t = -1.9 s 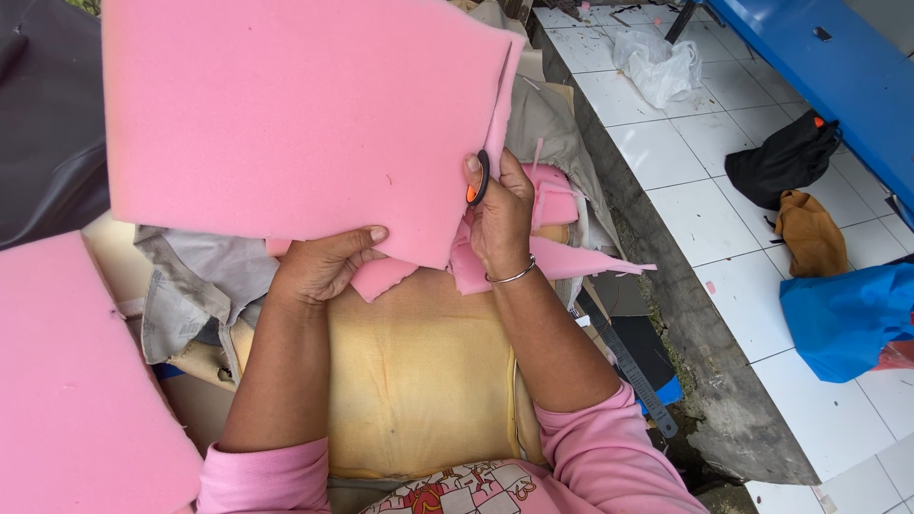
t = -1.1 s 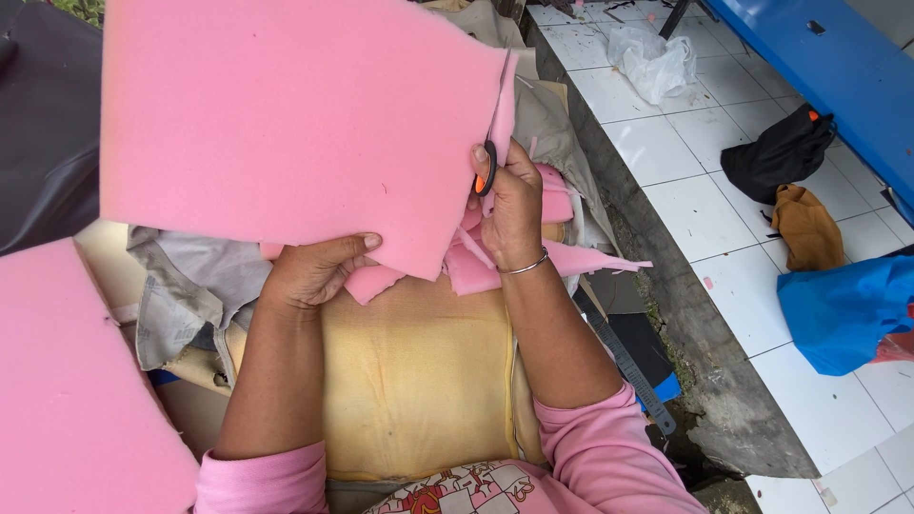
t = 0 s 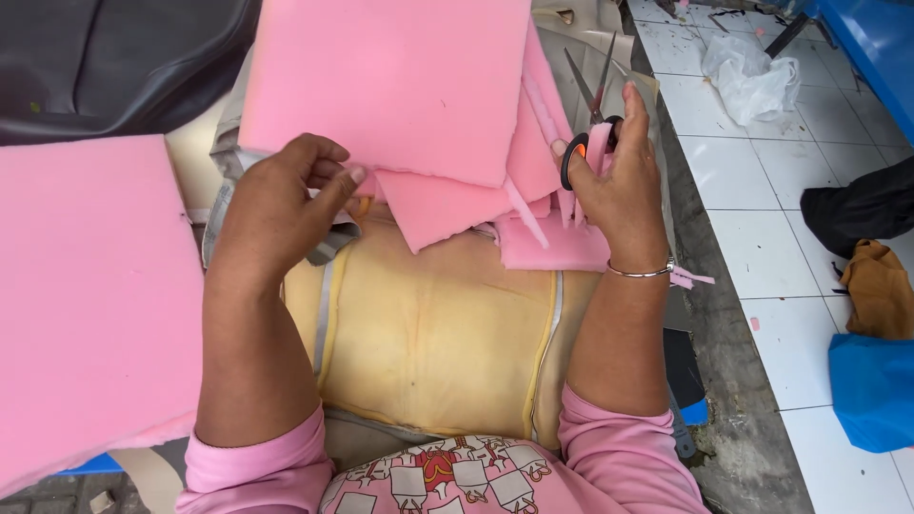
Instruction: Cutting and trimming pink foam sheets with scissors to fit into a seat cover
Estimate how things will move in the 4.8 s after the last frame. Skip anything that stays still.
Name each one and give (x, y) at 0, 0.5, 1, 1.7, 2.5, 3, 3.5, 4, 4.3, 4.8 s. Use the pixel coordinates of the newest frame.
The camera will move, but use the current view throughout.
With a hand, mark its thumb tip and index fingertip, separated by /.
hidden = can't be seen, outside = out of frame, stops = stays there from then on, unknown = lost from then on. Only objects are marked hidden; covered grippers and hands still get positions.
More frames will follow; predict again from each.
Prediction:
black and orange scissors: (596, 117) (575, 120) (561, 116) (601, 110) (596, 112) (598, 116) (519, 136) (542, 125) (573, 111) (488, 151)
pink foam sheet: (89, 293) (89, 293) (236, 209) (464, 80) (410, 66) (315, 64) (345, 24) (389, 49) (408, 50) (275, 31)
narrow pink foam offcut strip: (597, 150) (578, 158) (570, 161) hidden hidden hidden hidden hidden hidden hidden
left hand: (351, 177)/(343, 166) (164, 231)/(149, 173) unknown
right hand: (566, 150)/(630, 87) (543, 152)/(600, 90) (530, 154)/(582, 88) (570, 129)/(582, 105) (570, 121)/(592, 92) (581, 126)/(599, 103) (518, 158)/(518, 131) (532, 144)/(548, 121) (559, 130)/(572, 110) (489, 171)/(483, 148)

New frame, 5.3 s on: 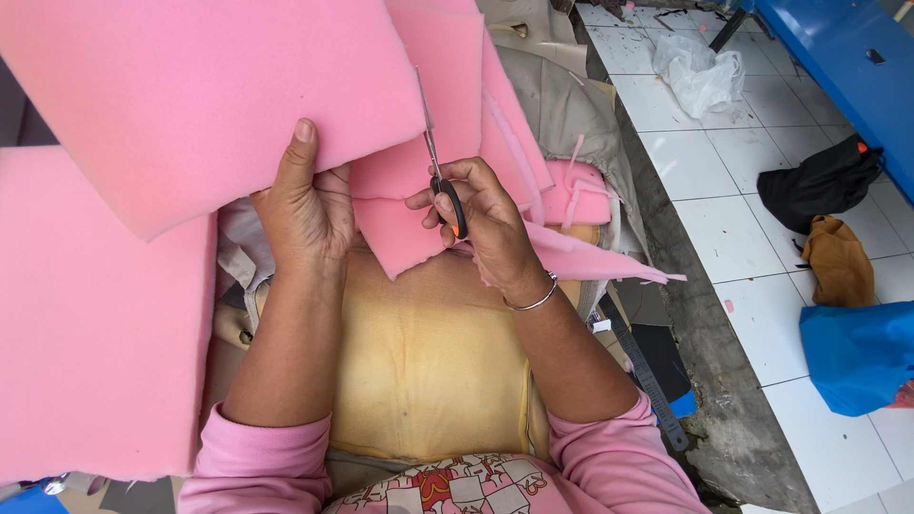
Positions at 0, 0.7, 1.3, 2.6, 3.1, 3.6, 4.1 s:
black and orange scissors: (437, 174) (441, 168) (444, 166) (457, 167) (454, 163) (458, 165) (464, 166)
pink foam sheet: (214, 79) (234, 76) (245, 75) (269, 76) (262, 76) (264, 75) (282, 71)
left hand: (301, 117)/(276, 105) (323, 119)/(296, 105) (336, 125)/(308, 109) (350, 133)/(319, 112) (347, 130)/(316, 111) (352, 135)/(321, 111) (361, 141)/(330, 113)
right hand: (439, 198)/(434, 173) (444, 191)/(439, 170) (444, 189)/(443, 168) (449, 184)/(452, 168) (449, 190)/(454, 169) (446, 189)/(459, 165) (451, 185)/(462, 163)

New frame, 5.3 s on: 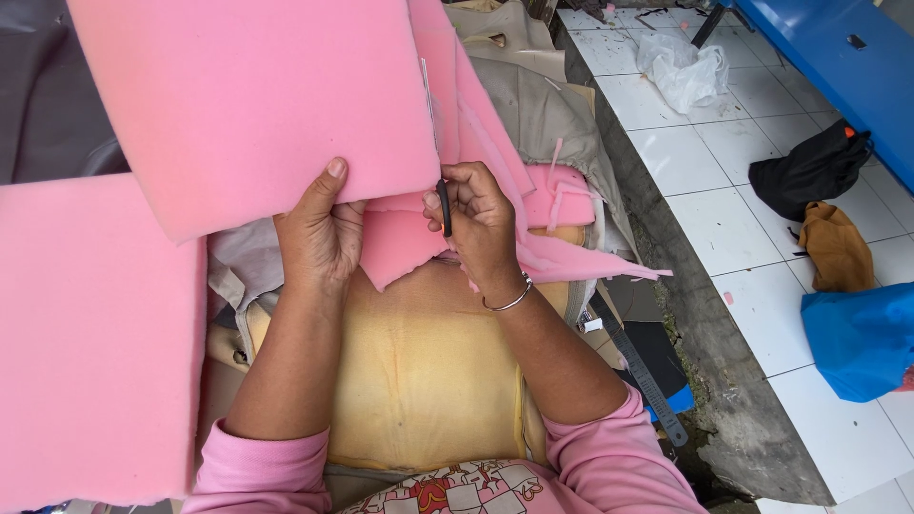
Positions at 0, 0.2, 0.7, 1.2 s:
black and orange scissors: (441, 174) (460, 155) (436, 150) (441, 150)
pink foam sheet: (264, 93) (283, 94) (354, 103) (360, 113)
left hand: (340, 157)/(310, 134) (351, 159)/(321, 137) (404, 192)/(426, 195) (155, 208)/(178, 201)
right hand: (426, 194)/(438, 173) (446, 181)/(459, 156) (432, 190)/(452, 139) (452, 194)/(454, 147)

